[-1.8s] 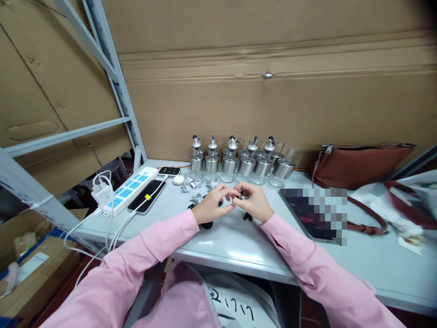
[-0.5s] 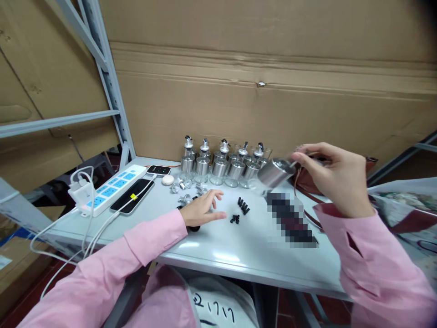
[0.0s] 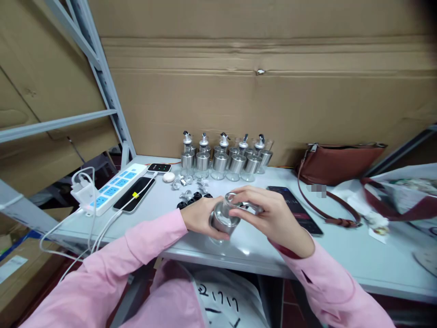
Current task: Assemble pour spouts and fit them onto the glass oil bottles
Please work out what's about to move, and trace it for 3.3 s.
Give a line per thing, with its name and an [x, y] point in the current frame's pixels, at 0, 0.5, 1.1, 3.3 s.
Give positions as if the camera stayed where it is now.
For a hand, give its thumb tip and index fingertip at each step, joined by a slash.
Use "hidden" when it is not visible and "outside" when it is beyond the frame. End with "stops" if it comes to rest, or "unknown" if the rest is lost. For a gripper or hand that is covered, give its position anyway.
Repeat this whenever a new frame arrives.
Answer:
glass oil bottle with steel sleeve: [223, 219] [224, 216] [225, 215] [274, 177]
assembled pour spout: [249, 207] [265, 186] [234, 189] [317, 145]
left hand: [229, 241]/[231, 213] [228, 238]/[227, 214] [228, 237]/[227, 214] [227, 218]/[231, 201]
right hand: [230, 212]/[231, 204] [246, 185]/[248, 189] [243, 170]/[240, 176] [295, 153]/[307, 146]

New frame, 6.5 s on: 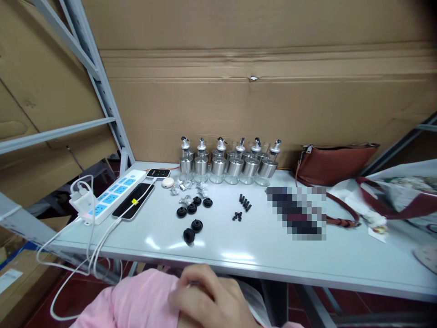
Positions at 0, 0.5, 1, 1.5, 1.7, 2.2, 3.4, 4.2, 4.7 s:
silver spout collar: hidden hidden hidden [182, 170] [190, 177] [194, 178] [207, 189] [217, 196] [217, 198]
silver spout nozzle: hidden hidden hidden hidden [207, 187] [206, 190] [213, 185] [219, 191] [219, 192]
right hand: [180, 318]/[166, 291] [182, 287]/[183, 244] [190, 235]/[183, 226] [210, 192]/[204, 183] [209, 191]/[205, 182] [206, 193]/[201, 189] [218, 186]/[215, 185] [220, 191]/[218, 188] [231, 210]/[230, 206]

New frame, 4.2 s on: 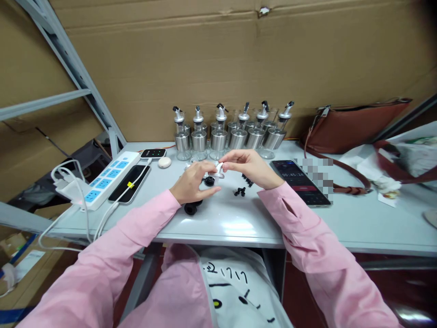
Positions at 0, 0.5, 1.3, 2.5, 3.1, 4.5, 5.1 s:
small black spout tip: hidden hidden [235, 184] [226, 165] stops
right hand: [221, 167]/[219, 163] [234, 186]/[233, 182] [234, 180]/[231, 176] [227, 164]/[221, 161] [226, 169]/[227, 164] [225, 164]/[217, 163] [222, 170]/[215, 166]

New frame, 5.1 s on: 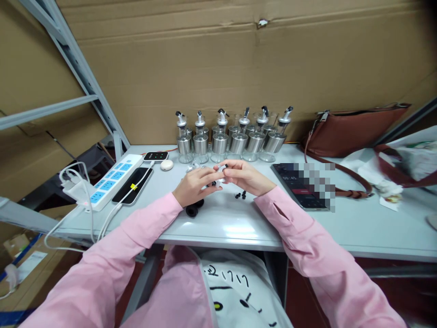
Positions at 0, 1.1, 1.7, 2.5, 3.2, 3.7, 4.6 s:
silver spout collar: [221, 179] [227, 174] [233, 170] [230, 173] [232, 169] [230, 167] [222, 164]
silver spout nozzle: [223, 170] [229, 167] [233, 161] [230, 165] [233, 161] [232, 159] [229, 158]
small black spout tip: [226, 166] [233, 161] [234, 154] [230, 159] [236, 155] [236, 152] [236, 157]
round black stopper: hidden [210, 185] [215, 171] [214, 170] [216, 166] stops
left hand: [221, 188]/[225, 176] [210, 185]/[212, 182] [214, 176]/[212, 172] [210, 171]/[206, 176] [208, 171]/[211, 167] [210, 173]/[213, 171] [211, 176]/[210, 173]
right hand: [223, 172]/[216, 169] [229, 166]/[223, 167] [229, 156]/[229, 164] [226, 164]/[225, 167] [230, 158]/[228, 162] [232, 153]/[225, 158] [227, 161]/[225, 158]

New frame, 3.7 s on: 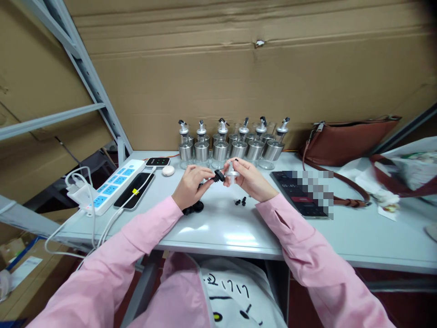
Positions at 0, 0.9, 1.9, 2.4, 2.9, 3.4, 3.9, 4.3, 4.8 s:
silver spout collar: [231, 174] [223, 171] [221, 177] [219, 178] [217, 172] [215, 173] [215, 170] [215, 172] [214, 175]
silver spout nozzle: [233, 167] [230, 166] [225, 170] [224, 172] [220, 167] [218, 169] hidden hidden hidden
small black spout tip: [236, 160] [236, 165] [230, 168] [229, 170] [222, 165] hidden hidden hidden hidden
right hand: [233, 161]/[226, 166] [228, 168]/[226, 166] [223, 174]/[221, 170] [220, 175]/[219, 171] [224, 170]/[227, 169] [215, 183]/[219, 171] [217, 181]/[220, 171] [218, 182]/[218, 172] [219, 184]/[217, 175]

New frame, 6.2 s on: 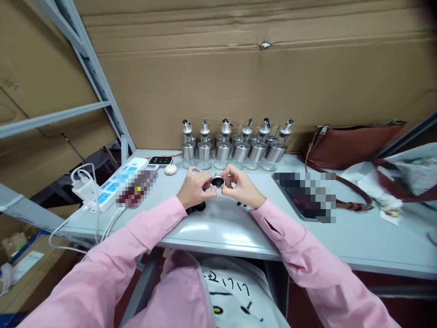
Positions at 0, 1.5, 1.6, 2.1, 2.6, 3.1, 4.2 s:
round black stopper: [217, 182] [212, 183] [212, 182] stops
black spout lever: hidden [250, 188] [250, 187] [225, 178] [220, 181] stops
left hand: [212, 187]/[208, 188] [210, 185]/[217, 178] [210, 185]/[216, 177] [206, 183]/[215, 176] [208, 184]/[221, 176] [217, 182]/[220, 177] [222, 190]/[218, 179]
right hand: [222, 188]/[223, 180] [246, 182]/[247, 183] [248, 181]/[249, 182] [230, 174]/[230, 176] [227, 179]/[227, 181] [227, 176]/[225, 176] [224, 177]/[225, 172]

